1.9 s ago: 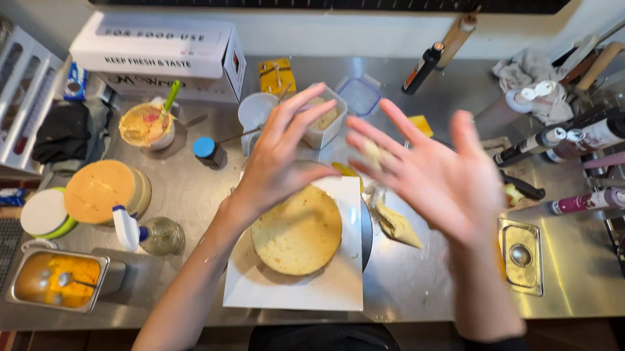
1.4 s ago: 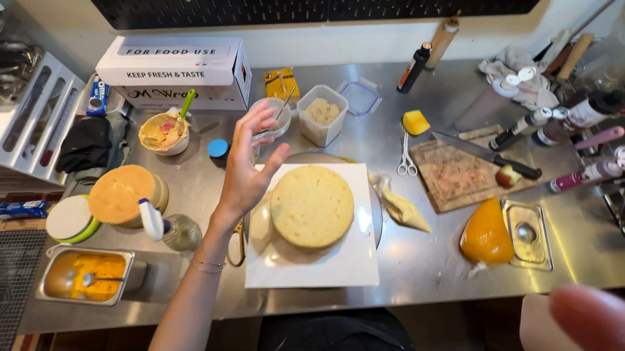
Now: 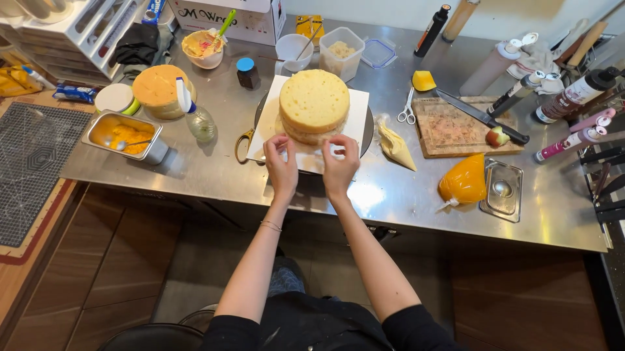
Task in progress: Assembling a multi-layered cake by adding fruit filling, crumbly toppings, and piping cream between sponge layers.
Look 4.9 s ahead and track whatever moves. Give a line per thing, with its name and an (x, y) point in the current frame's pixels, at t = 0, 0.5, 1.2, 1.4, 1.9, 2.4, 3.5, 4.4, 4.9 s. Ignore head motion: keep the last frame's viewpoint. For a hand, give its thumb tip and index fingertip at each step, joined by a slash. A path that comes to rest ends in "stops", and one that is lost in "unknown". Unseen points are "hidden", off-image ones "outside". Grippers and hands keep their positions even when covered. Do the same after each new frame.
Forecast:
round layered sponge cake: (313, 105) (315, 102) (312, 100) (311, 100) (316, 97) (316, 97) (310, 91) stops
left hand: (290, 141)/(286, 141) (267, 124)/(269, 119) (260, 92)/(267, 88) (261, 93)/(266, 88) (260, 106)/(260, 99) (276, 103)/(276, 99) (337, 14)/(338, 14) (283, 110)/(284, 105) (321, 10)/(325, 8)
right hand: (325, 140)/(329, 140) (371, 115)/(377, 111) (349, 123)/(354, 122) (336, 123)/(341, 123) (335, 127)/(342, 119) (334, 143)/(344, 134) (394, 133)/(402, 122) (375, 136)/(379, 126) (389, 128)/(391, 121)

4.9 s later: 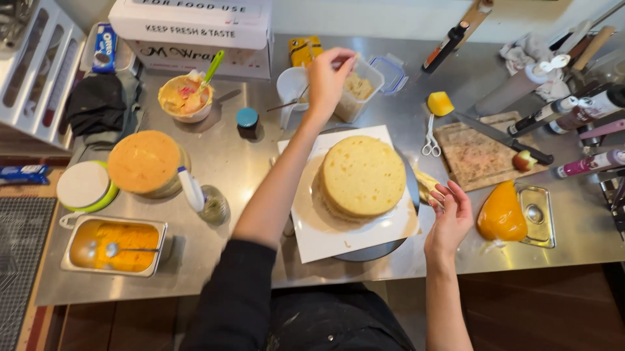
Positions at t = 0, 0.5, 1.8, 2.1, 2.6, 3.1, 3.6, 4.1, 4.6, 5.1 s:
round layered sponge cake: (362, 177) (370, 179) (380, 179) (380, 177) (379, 178) (377, 178) (378, 182) (374, 182) (362, 177) (362, 173)
white square cake board: (350, 192) (356, 194) (370, 197) (375, 192) (379, 190) (379, 194) (387, 202) (383, 202) (378, 199) (378, 201)
round metal cake turntable: (353, 195) (358, 196) (376, 203) (378, 204) (377, 203) (377, 204) (382, 203) (381, 204) (375, 202) (377, 199)
left hand: (354, 60)/(358, 58) (286, 167)/(296, 147) (384, 241)/(346, 211) (389, 221)/(344, 200) (400, 223)/(357, 212) (381, 222)/(344, 212) (398, 256)/(360, 234) (414, 244)/(366, 233) (387, 209)/(344, 227) (386, 209)/(334, 216)
right hand: (450, 195)/(449, 185) (438, 197)/(421, 170) (453, 141)/(402, 125) (442, 154)/(391, 135) (433, 131)/(375, 134) (425, 118)/(363, 129) (438, 109)/(372, 118) (427, 126)/(367, 133) (435, 137)/(378, 126) (428, 134)/(375, 131)

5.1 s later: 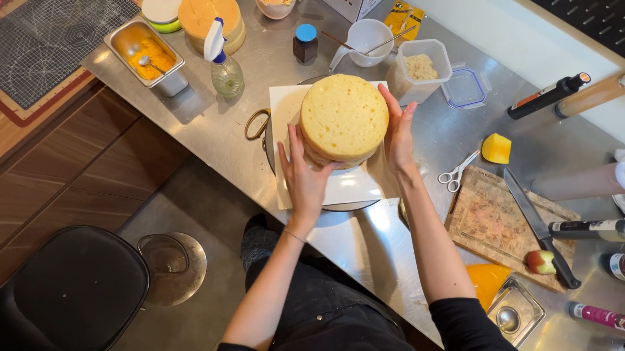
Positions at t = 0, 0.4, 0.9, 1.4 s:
round layered sponge cake: (344, 120) (345, 119) (348, 120) (354, 134)
left hand: (340, 163)/(286, 124) (303, 145)/(278, 129) (281, 105)/(290, 82) (270, 72)/(272, 60)
right hand: (417, 106)/(379, 84) (432, 104)/(396, 79) (435, 108)/(403, 80) (436, 165)/(436, 160)

